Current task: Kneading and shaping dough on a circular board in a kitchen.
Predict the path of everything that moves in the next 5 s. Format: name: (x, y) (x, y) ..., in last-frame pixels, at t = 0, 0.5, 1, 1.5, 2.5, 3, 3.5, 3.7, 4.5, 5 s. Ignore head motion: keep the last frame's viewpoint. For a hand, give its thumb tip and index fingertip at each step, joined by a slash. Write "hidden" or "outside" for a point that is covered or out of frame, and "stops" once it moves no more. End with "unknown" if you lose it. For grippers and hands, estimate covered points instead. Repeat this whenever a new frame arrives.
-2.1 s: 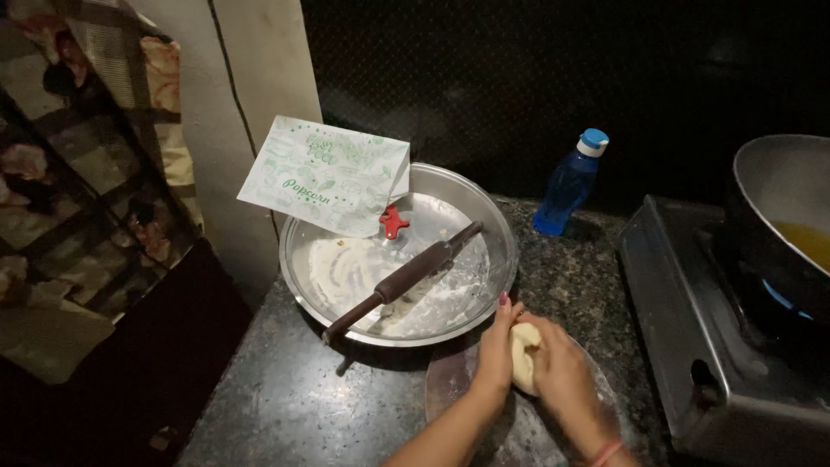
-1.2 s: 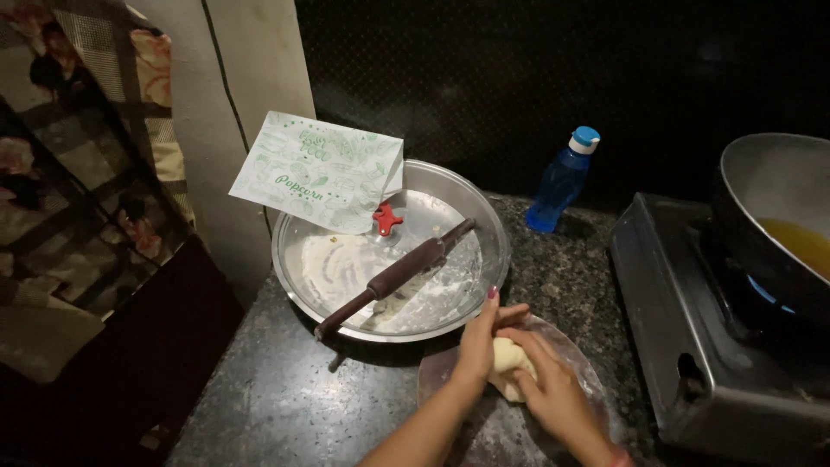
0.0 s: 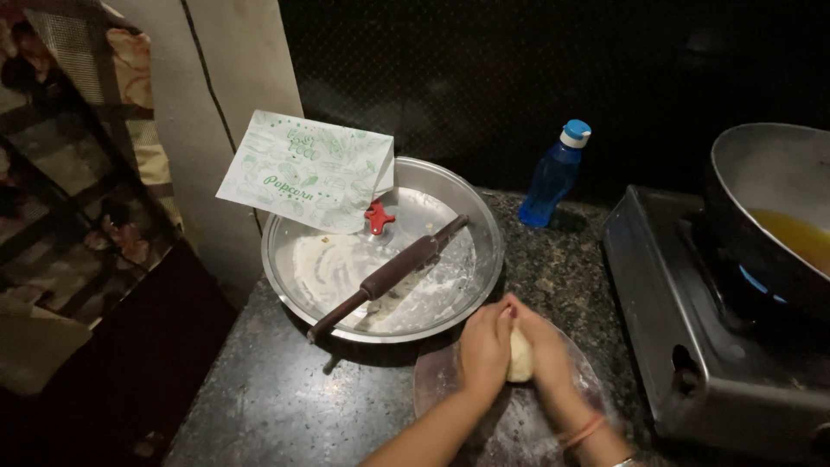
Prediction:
pale dough ball: (517, 354) (527, 358) (521, 365) (515, 371) (541, 371) (502, 357) (499, 360) (532, 386) (520, 376) (527, 354)
left hand: (506, 312)/(506, 305) (526, 324)/(524, 309) (539, 354)/(551, 311) (533, 349)/(530, 305) (512, 319)/(524, 334) (590, 365)/(560, 310) (580, 383)/(558, 330) (571, 312)/(556, 304) (545, 303)/(547, 311) (504, 315)/(509, 318)
right hand: (526, 315)/(510, 298) (553, 302)/(539, 288) (487, 323)/(493, 294) (498, 315)/(492, 291) (534, 351)/(525, 328) (497, 342)/(511, 296) (485, 351)/(506, 304) (516, 357)/(513, 328) (551, 346)/(545, 334) (492, 360)/(492, 333)

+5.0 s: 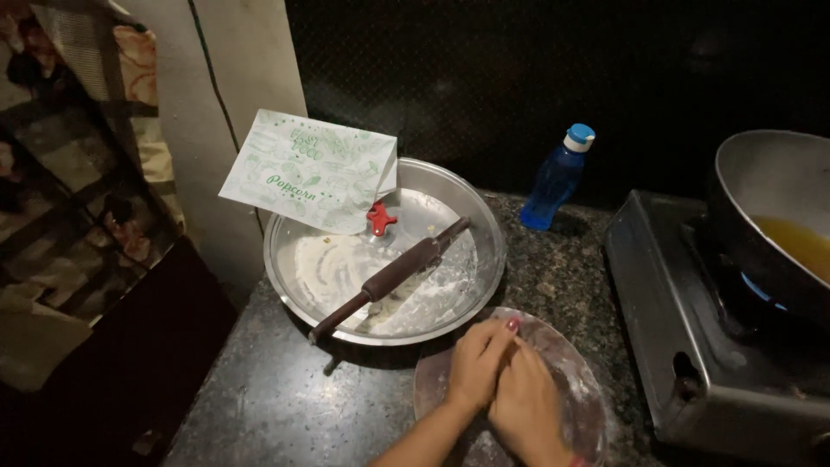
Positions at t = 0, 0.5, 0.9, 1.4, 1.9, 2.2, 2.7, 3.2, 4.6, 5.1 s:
pale dough ball: (530, 366) (536, 347) (517, 356) (508, 361) (516, 379) (516, 373) (516, 365) (503, 376) (517, 360) (506, 365)
left hand: (508, 327)/(512, 329) (496, 320)/(492, 300) (496, 324)/(495, 306) (498, 328)/(503, 318) (499, 329)/(503, 316) (499, 325)/(505, 316) (499, 330)/(502, 312) (497, 327)/(501, 313) (491, 320)/(503, 311) (487, 322)/(499, 313)
right hand: (494, 372)/(495, 345) (543, 318)/(523, 326) (504, 339)/(527, 307) (507, 362)/(505, 330) (511, 349)/(519, 342) (499, 376)/(499, 362) (508, 350)/(507, 339) (511, 368)/(498, 340) (523, 345)/(512, 309) (506, 369)/(519, 323)

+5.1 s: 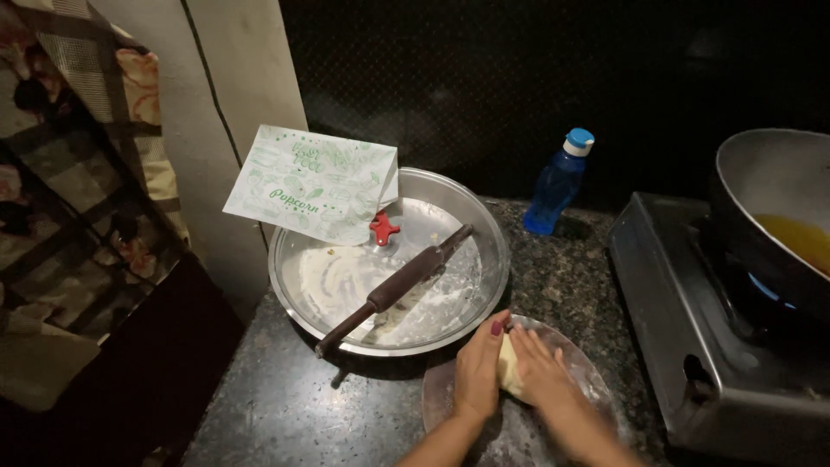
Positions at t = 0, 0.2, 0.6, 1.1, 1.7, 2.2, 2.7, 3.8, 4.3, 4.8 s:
pale dough ball: (514, 366) (525, 369) (518, 371) (525, 370) (539, 372) (542, 371) (543, 373) (536, 371) (540, 395) (523, 366)
left hand: (493, 323)/(504, 314) (493, 321)/(504, 312) (492, 319)/(509, 317) (492, 318)/(514, 325) (530, 359)/(522, 330) (551, 383)/(525, 333) (534, 372)/(530, 341) (588, 429)/(527, 352) (590, 401)/(528, 329) (583, 430)/(531, 355)
right hand: (514, 369)/(524, 323) (554, 337)/(547, 311) (503, 407)/(513, 341) (517, 392)/(539, 320) (540, 404)/(525, 334) (538, 411)/(536, 337) (540, 382)/(543, 347) (523, 412)/(544, 357) (515, 414)/(529, 347) (517, 409)/(537, 358)

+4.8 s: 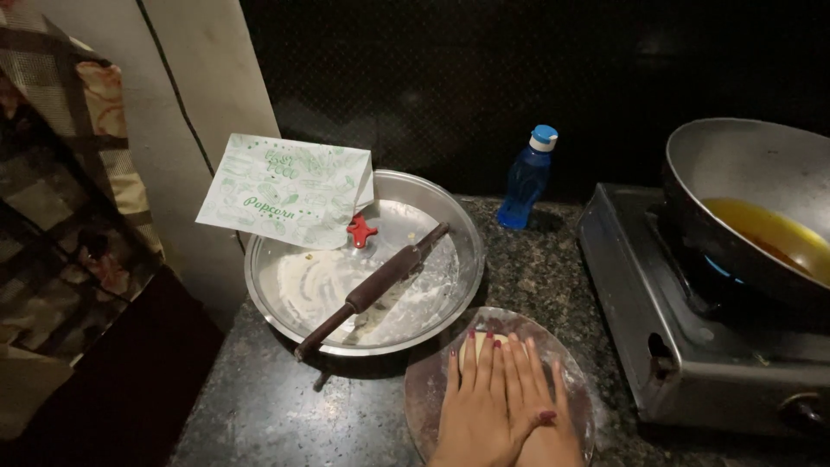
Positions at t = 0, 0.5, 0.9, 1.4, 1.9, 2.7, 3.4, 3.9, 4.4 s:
left hand: (548, 409)/(499, 343) (546, 405)/(497, 340) (538, 407)/(489, 342) (505, 378)/(453, 329) (511, 386)/(465, 334) (501, 383)/(467, 336) stops
right hand: (488, 395)/(504, 345) (490, 396)/(508, 344) (491, 395)/(513, 337) (497, 396)/(520, 338) (515, 395)/(545, 337) (533, 366)/(534, 353) (530, 369)/(532, 363) (529, 372)/(530, 359) (543, 363)/(539, 360)

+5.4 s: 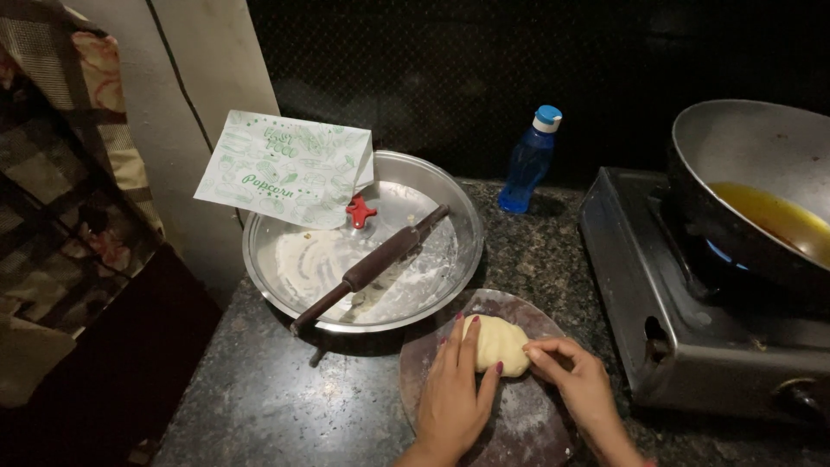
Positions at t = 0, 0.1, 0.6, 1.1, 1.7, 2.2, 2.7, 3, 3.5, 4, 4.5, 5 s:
pale dough ball: (497, 346) (497, 346) (498, 347) (499, 348) (499, 346) (501, 359) (509, 329) (498, 344) (498, 360) (497, 371) (488, 393) (506, 380)
left hand: (497, 365)/(472, 320) (497, 366)/(473, 319) (498, 369)/(474, 322) (499, 365)/(474, 322) (490, 358)/(462, 314) (478, 348)/(463, 316) (480, 348)/(467, 316) (482, 347)/(463, 313) (486, 355)/(472, 321) (489, 356)/(477, 332) (484, 345)/(520, 400) (498, 321)/(530, 388)
right hand: (537, 349)/(529, 347) (530, 352)/(529, 349) (521, 355)/(516, 327) (530, 356)/(523, 320) (501, 345)/(517, 306) (490, 382)/(508, 346) (495, 358)/(513, 307) (512, 371)/(492, 342) (496, 388)/(504, 326) (510, 393)/(491, 338) (515, 408)/(472, 378) (513, 400)/(496, 342)

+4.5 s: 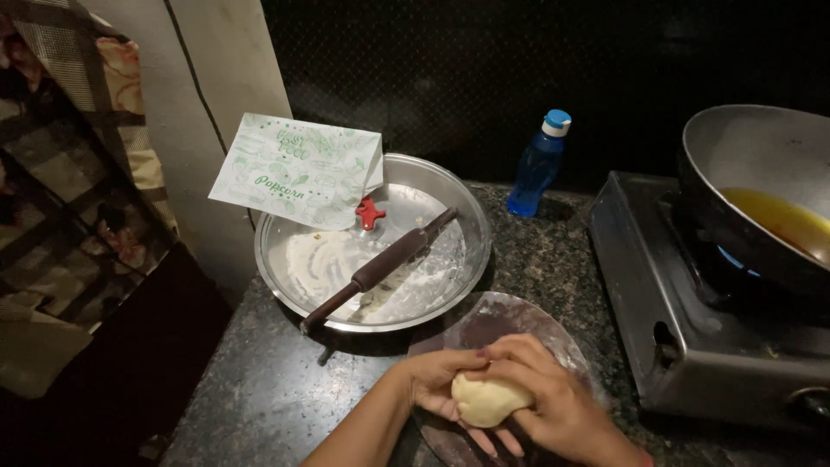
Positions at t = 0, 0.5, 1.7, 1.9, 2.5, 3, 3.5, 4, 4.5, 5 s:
pale dough ball: (492, 396) (509, 382) (527, 343) (530, 344) (519, 351) (504, 359) (501, 360) (508, 351) (513, 347) (497, 356)
left hand: (488, 348)/(523, 403) (501, 324)/(534, 391) (522, 378)/(505, 340) (497, 343)/(498, 332) (506, 369)/(498, 330) (499, 354)/(512, 364) (521, 355)/(523, 367) (516, 343)/(517, 357) (513, 367)/(503, 343) (495, 320)/(508, 349)
right hand: (518, 410)/(475, 380) (516, 402)/(500, 345) (530, 360)/(518, 335) (534, 359)/(518, 331) (511, 359)/(503, 328) (520, 374)/(499, 342) (513, 368)/(499, 331) (519, 345)/(513, 326) (521, 347)/(510, 331) (508, 371)/(503, 343)

